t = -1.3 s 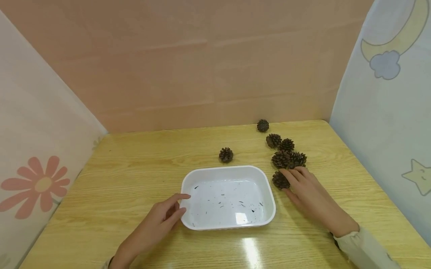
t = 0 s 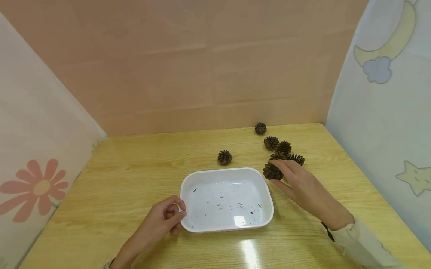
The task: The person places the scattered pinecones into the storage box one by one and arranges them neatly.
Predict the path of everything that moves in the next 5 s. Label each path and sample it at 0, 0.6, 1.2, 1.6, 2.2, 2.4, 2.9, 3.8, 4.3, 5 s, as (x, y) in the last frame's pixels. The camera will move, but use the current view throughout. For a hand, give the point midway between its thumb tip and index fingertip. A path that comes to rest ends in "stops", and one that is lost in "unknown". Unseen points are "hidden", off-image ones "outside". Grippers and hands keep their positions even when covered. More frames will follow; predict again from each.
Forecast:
brown pinecone: (272, 171) (260, 167) (245, 172) (243, 177) (244, 184) stops
right hand: (276, 172) (263, 169) (247, 175) (245, 179) (244, 185) (245, 185) (246, 187) (248, 184) (247, 177) (234, 160)

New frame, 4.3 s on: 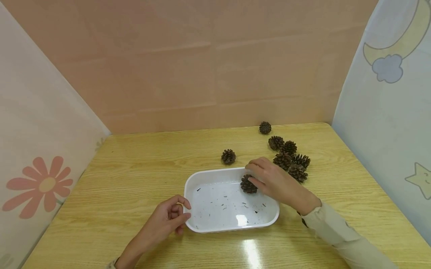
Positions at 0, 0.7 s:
right hand: (251, 177) (239, 160)

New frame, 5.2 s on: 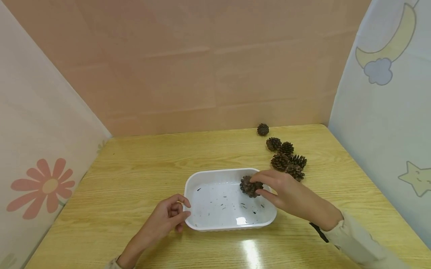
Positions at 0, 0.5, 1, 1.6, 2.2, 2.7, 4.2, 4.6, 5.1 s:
brown pinecone: (253, 188) (254, 193) (255, 199) (255, 203) stops
right hand: (258, 189) (260, 196) (260, 203) (260, 206) (263, 203) (271, 191) (299, 174) (303, 176) (303, 176)

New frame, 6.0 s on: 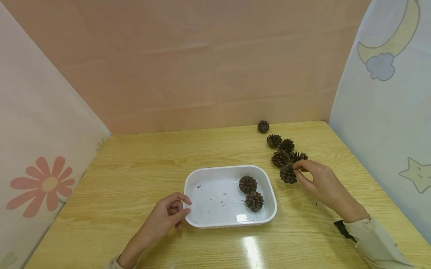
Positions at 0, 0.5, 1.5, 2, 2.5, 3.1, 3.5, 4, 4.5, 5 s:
brown pinecone: (289, 174) (280, 171) (265, 167) (251, 168) (241, 169) (231, 177) (230, 181) (230, 183) stops
right hand: (300, 172) (290, 171) (273, 168) (259, 170) (249, 171) (238, 177) (236, 181) stops

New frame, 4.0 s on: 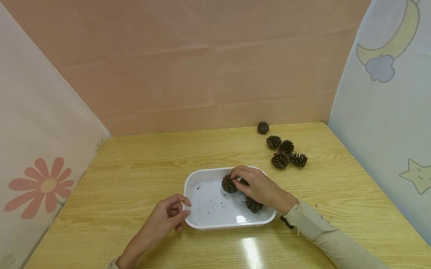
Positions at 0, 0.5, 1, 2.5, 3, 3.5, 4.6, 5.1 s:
right hand: (235, 182) (236, 182) (236, 183) (272, 158) (282, 155) (282, 158) (280, 157) (277, 154)

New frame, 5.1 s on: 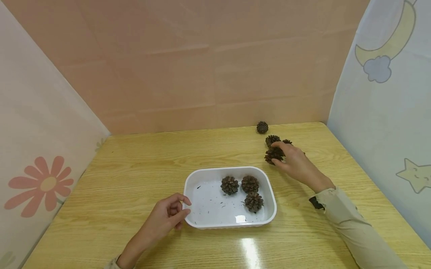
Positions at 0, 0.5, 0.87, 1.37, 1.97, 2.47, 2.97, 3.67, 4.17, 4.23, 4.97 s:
brown pinecone: (274, 155) (270, 155) (266, 156) (260, 160) (252, 166) (241, 178) (236, 191) (234, 199) stops
right hand: (276, 153) (272, 153) (269, 154) (262, 159) (254, 164) (243, 179) (237, 192) (235, 201) (239, 202) (239, 203) (247, 191)

